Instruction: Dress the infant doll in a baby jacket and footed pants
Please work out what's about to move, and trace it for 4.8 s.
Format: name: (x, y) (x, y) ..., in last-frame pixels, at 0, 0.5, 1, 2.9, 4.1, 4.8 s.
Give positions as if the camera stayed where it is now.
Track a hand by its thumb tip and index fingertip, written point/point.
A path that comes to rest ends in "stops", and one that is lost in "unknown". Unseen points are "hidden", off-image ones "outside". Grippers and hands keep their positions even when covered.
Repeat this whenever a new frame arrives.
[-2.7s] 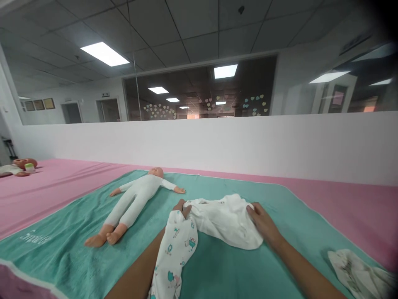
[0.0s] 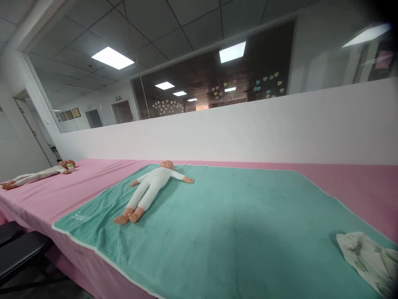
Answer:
white baby jacket with pale green prints: (372, 261) (372, 261) (372, 261) (372, 261) outside (288, 81)

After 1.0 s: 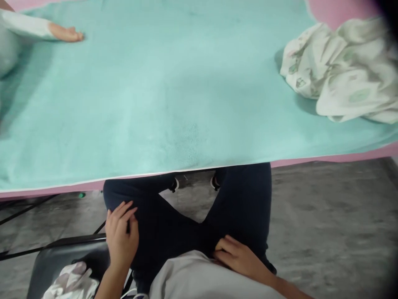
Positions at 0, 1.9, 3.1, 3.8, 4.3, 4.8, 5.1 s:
white baby jacket with pale green prints: (353, 83) (353, 83) (369, 70) hidden hidden (141, 53) (177, 96)
left hand: (134, 217)/(135, 209) (30, 18)/(85, 68) unknown
right hand: (217, 260)/(215, 261) (331, 82)/(356, 63) outside unknown

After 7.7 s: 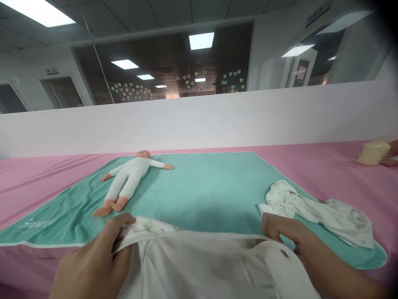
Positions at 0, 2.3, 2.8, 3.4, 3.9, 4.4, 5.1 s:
white baby jacket with pale green prints: (202, 264) (213, 255) (210, 217) (209, 194) (206, 185) stops
left hand: (120, 237)/(127, 221) (151, 275)/(168, 241) unknown
right hand: (268, 233)/(291, 241) (275, 249)/(258, 240) unknown

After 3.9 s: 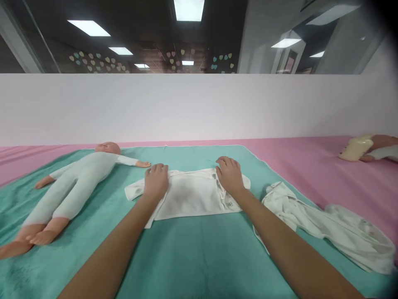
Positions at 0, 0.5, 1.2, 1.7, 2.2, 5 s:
white baby jacket with pale green prints: (190, 194) (189, 189) (190, 189) (188, 184) (189, 188) (190, 190)
left hand: (165, 175)/(168, 170) (178, 180)/(175, 170) (181, 174)/(176, 173) (179, 171)/(174, 164) (179, 173)/(176, 171) unknown
right hand: (217, 168)/(216, 164) (198, 181)/(204, 170) (197, 179)/(196, 172) (196, 174)/(204, 160) (195, 177)/(195, 169) (191, 174)/(197, 167)

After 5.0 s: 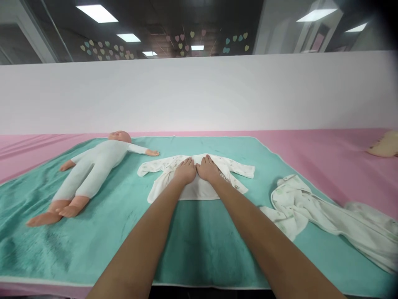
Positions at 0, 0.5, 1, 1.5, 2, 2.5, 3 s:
right hand: (198, 163)/(205, 157) (198, 169)/(204, 162) (199, 161)/(210, 153) (197, 164)/(200, 161) (195, 162)/(205, 156) (195, 167)/(203, 160) (198, 179)/(206, 168)

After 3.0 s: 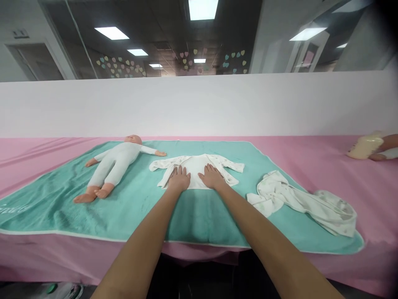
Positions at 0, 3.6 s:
infant doll with white cloth body: (123, 154) (202, 165)
white baby jacket with pale green prints: (195, 171) (176, 175)
left hand: (190, 173)/(185, 168) (176, 160)/(177, 160)
right hand: (199, 173)/(206, 166) (218, 158)/(210, 165)

